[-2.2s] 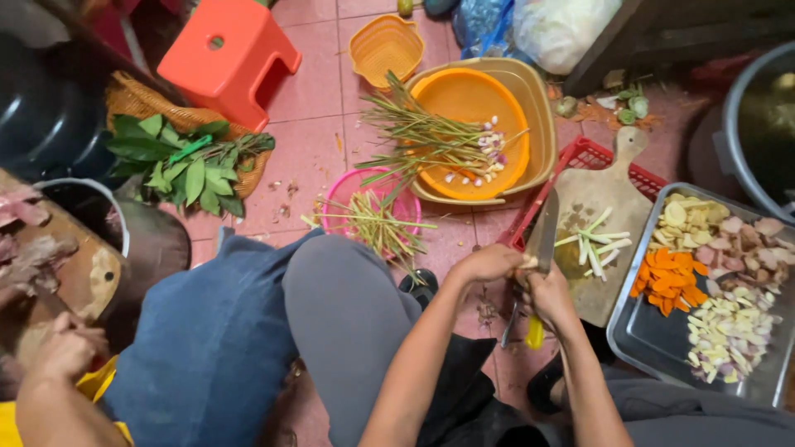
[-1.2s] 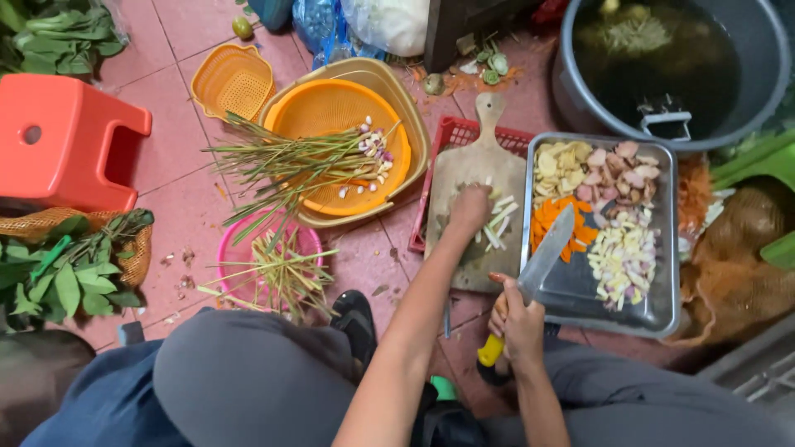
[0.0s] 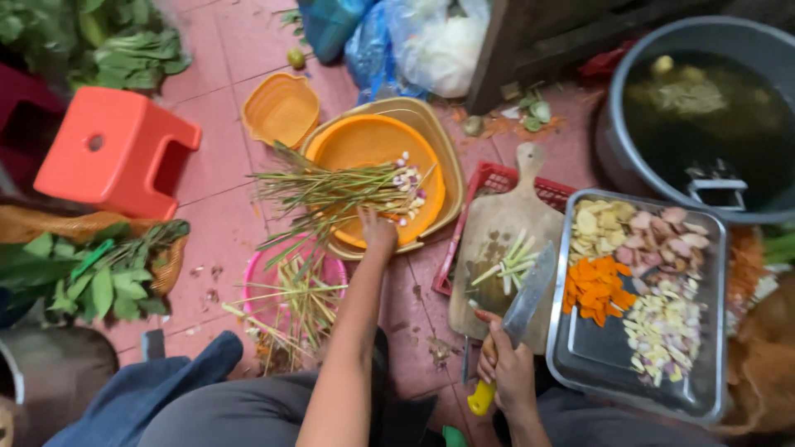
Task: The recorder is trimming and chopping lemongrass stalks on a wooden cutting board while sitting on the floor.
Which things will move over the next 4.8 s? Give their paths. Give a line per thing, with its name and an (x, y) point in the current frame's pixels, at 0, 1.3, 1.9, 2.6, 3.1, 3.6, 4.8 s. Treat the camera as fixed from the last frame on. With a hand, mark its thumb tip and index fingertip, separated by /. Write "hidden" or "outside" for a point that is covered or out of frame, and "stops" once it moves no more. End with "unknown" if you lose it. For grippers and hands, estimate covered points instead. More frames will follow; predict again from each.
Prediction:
knife with yellow handle: (513, 325) (603, 346) (588, 350) (579, 348) (583, 347) (578, 348) (580, 353)
bunch of lemongrass trimmings: (298, 302) (298, 302) (298, 302) (287, 286) (291, 294) (290, 305) (290, 305)
left hand: (391, 226)/(387, 224) (312, 362)/(320, 363) (304, 373)/(310, 362) (240, 300)/(226, 288) (287, 272)/(282, 270) (351, 267)/(349, 255) (407, 221)/(408, 217)
right hand: (494, 325)/(478, 316) (570, 350)/(550, 337) (556, 353)/(539, 340) (547, 352)/(534, 339) (552, 351)/(538, 340) (550, 348)/(534, 339) (556, 357)/(541, 341)

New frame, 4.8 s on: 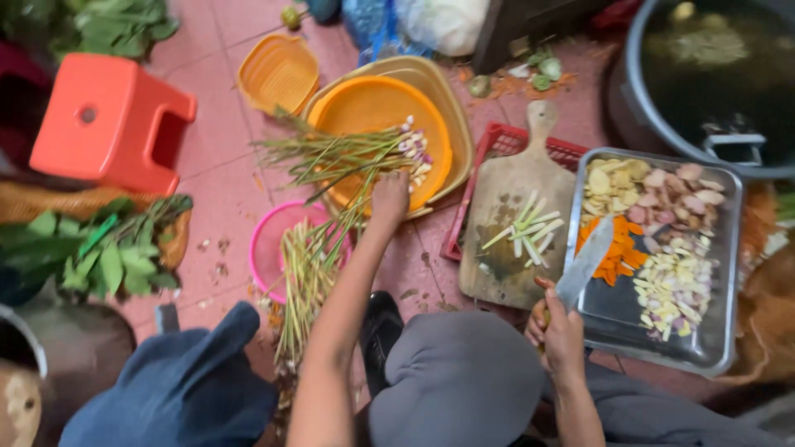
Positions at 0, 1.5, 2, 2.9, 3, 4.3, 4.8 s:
knife with yellow handle: (570, 286) (461, 236) (452, 234) (464, 204) (461, 203) (497, 241) (460, 239)
thin lemongrass stalk: (366, 192) (419, 233) (419, 237) (429, 195) (429, 195) (448, 241) (441, 234)
left hand: (396, 186)/(396, 182) (442, 239)/(447, 241) (429, 239)/(431, 240) (434, 155)/(449, 143) (437, 162)/(448, 148) (357, 214)/(349, 197) (451, 212)/(460, 190)
right hand: (549, 292)/(534, 280) (464, 247)/(509, 217) (461, 249)/(487, 213) (431, 217)/(436, 211) (432, 217)/(435, 214) (472, 233)/(475, 233) (437, 251)/(440, 248)

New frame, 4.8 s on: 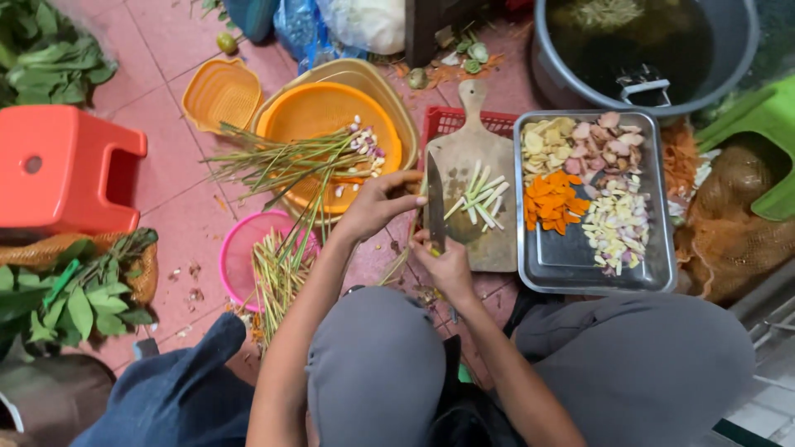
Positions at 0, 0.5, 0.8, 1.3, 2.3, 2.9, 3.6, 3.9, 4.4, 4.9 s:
knife with yellow handle: (436, 226) (473, 194) (464, 197) (436, 222) (440, 225) (429, 225) (470, 188) (477, 199) (497, 195) (494, 199)
thin lemongrass stalk: (416, 223) (379, 225) (380, 231) (377, 251) (340, 249) (383, 229) (453, 204) (444, 210) stops
left hand: (422, 201)/(427, 179) (432, 210)/(440, 196) (430, 219)/(437, 208) (421, 232)/(423, 226) (387, 210)/(394, 207) (408, 223)/(406, 225) (303, 186)/(307, 186) (220, 250)/(219, 250) (310, 171)/(307, 161) (313, 186)/(311, 190)
right hand: (416, 241)/(418, 238) (469, 217)/(493, 186) (464, 220)/(474, 196) (430, 234)/(437, 217) (427, 233)/(427, 220) (427, 230)/(434, 201) (468, 200)/(481, 193) (469, 204)/(485, 189) (481, 203)/(497, 192) (478, 206)/(492, 193)

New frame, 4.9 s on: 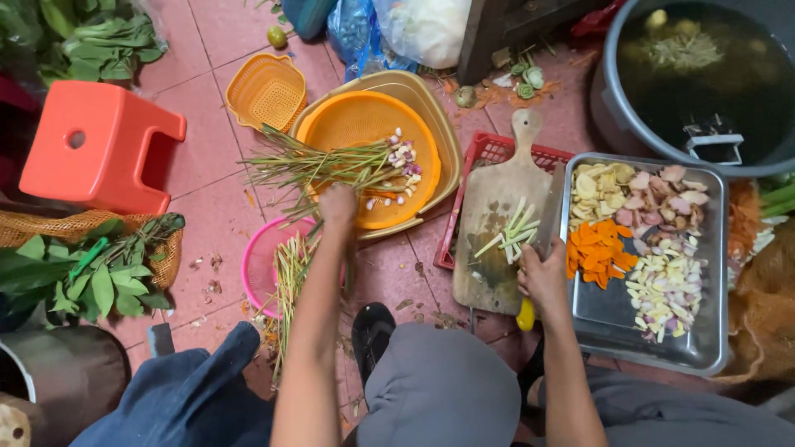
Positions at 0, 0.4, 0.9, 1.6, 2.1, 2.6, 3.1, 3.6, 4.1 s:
knife with yellow handle: (543, 242) (507, 233) (550, 224) (532, 211) (559, 219) (542, 219) (576, 230) (480, 240) (517, 268)
long lemongrass stalk: hidden (406, 175) (500, 226) (486, 226) (505, 229) (480, 233) (452, 232) (442, 220) (480, 262)
thick lemongrass stalk: hidden (427, 182) (555, 262) (488, 258) (498, 245) (487, 252) (514, 277) (567, 293) (567, 293)
left hand: (347, 191)/(344, 194) (374, 220)/(375, 211) (453, 259)/(453, 251) (435, 261)/(439, 250) (262, 317)/(266, 312) (361, 274)/(347, 249) (446, 235)/(451, 231) (435, 204)/(435, 203) (361, 167)/(361, 169)
right hand: (525, 247)/(541, 235) (487, 238)/(487, 231) (506, 228)/(507, 230) (486, 227)/(484, 233) (526, 217)/(520, 228) (501, 223)/(501, 228) (543, 228)/(543, 237) (453, 252)/(455, 243) (489, 287)/(488, 298)

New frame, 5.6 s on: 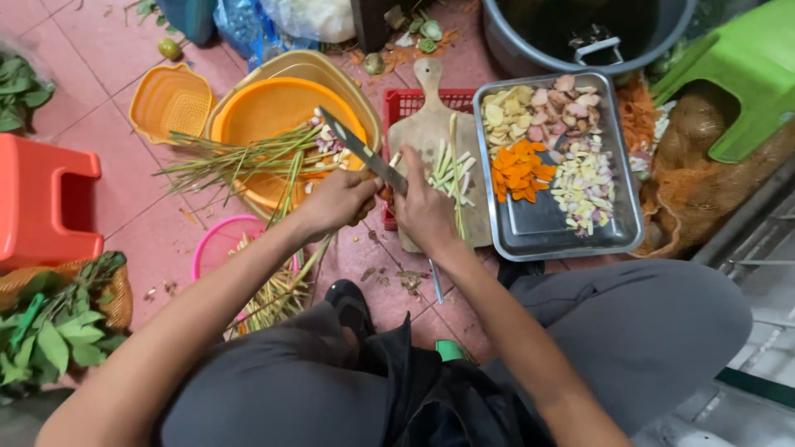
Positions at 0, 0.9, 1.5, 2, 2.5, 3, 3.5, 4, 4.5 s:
knife with yellow handle: (388, 174) (374, 200) (404, 210) (434, 235) (467, 215) (454, 199) (427, 192) (430, 216) (438, 184)
long lemongrass stalk: (366, 199) (336, 222) (351, 222) (316, 261) (354, 274) (402, 223) (395, 211) (403, 203) hidden
left hand: (379, 180)/(382, 201) (362, 204)/(367, 211) (386, 193)/(375, 199) (328, 262)/(324, 260) (372, 263)/(371, 255) (424, 231)/(426, 226) (415, 202)/(409, 206) (408, 205)/(405, 201) (286, 191)/(291, 193)
right hand: (401, 188)/(412, 143) (379, 208)/(377, 187) (395, 212)/(394, 207) (420, 239)/(437, 265) (451, 223)/(449, 210) (435, 207)/(434, 208) (428, 209)/(439, 172) (424, 206)/(435, 193) (430, 186)/(443, 177)

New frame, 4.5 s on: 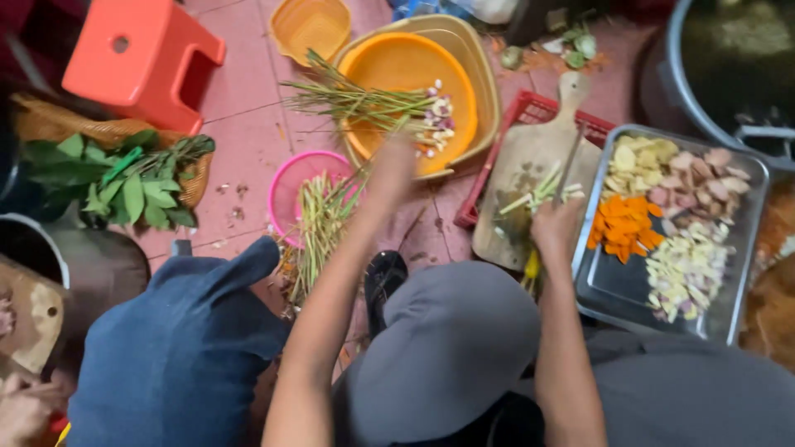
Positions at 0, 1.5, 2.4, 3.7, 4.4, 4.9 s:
knife with yellow handle: (556, 205) (558, 222) (640, 257) (547, 178) (568, 164) (535, 181)
thick lemongrass stalk: hidden (528, 210) (602, 236) (515, 213) (511, 222) (505, 215)
left hand: (410, 149)/(412, 152) (518, 215)/(514, 220) (399, 176)/(398, 175) (541, 188)/(544, 177) (535, 202)/(530, 199) (525, 191)/(528, 196)
right hand: (549, 204)/(565, 200) (525, 232)/(531, 236) (605, 268)/(605, 265) (552, 197)/(587, 150) (559, 185)/(574, 154) (547, 204)/(583, 152)

